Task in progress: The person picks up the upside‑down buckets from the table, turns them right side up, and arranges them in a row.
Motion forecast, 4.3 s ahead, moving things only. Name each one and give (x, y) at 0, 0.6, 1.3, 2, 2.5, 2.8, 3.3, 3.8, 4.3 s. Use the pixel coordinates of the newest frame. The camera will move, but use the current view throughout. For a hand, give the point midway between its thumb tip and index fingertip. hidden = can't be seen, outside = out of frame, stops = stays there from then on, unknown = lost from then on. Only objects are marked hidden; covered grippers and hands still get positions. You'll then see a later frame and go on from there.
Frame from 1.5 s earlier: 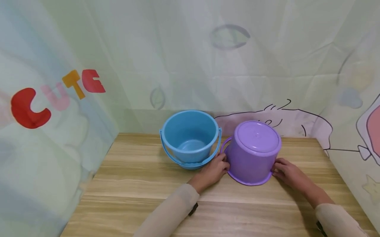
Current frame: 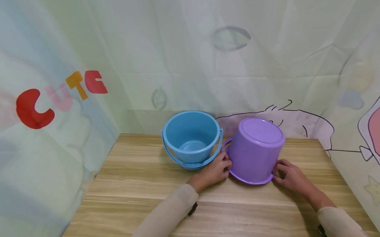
purple plastic bucket: (255, 151) (259, 149) (264, 143) (266, 135) (267, 130) (268, 128) (268, 121) (262, 117) (261, 122)
left hand: (220, 169) (224, 169) (227, 165) (226, 160) (228, 156) (229, 154) (229, 149) (224, 143) (224, 138)
right hand: (265, 175) (271, 174) (279, 168) (282, 163) (286, 156) (290, 154) (295, 149) (291, 143) (291, 139)

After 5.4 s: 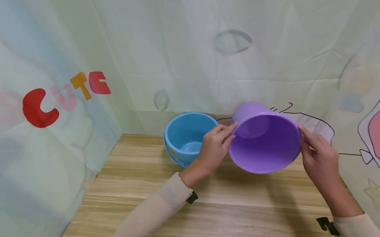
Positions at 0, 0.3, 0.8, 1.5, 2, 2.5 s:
purple plastic bucket: (263, 138) (261, 142) (262, 145) (264, 145) (264, 148) (264, 151)
right hand: (291, 134) (286, 131) (284, 130) (280, 128) (279, 128) (278, 131)

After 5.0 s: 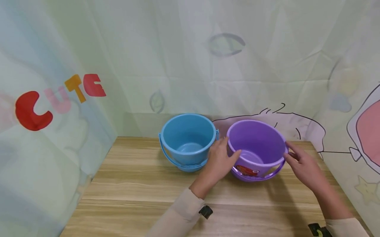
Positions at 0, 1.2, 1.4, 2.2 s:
left hand: (226, 142) (224, 134) stops

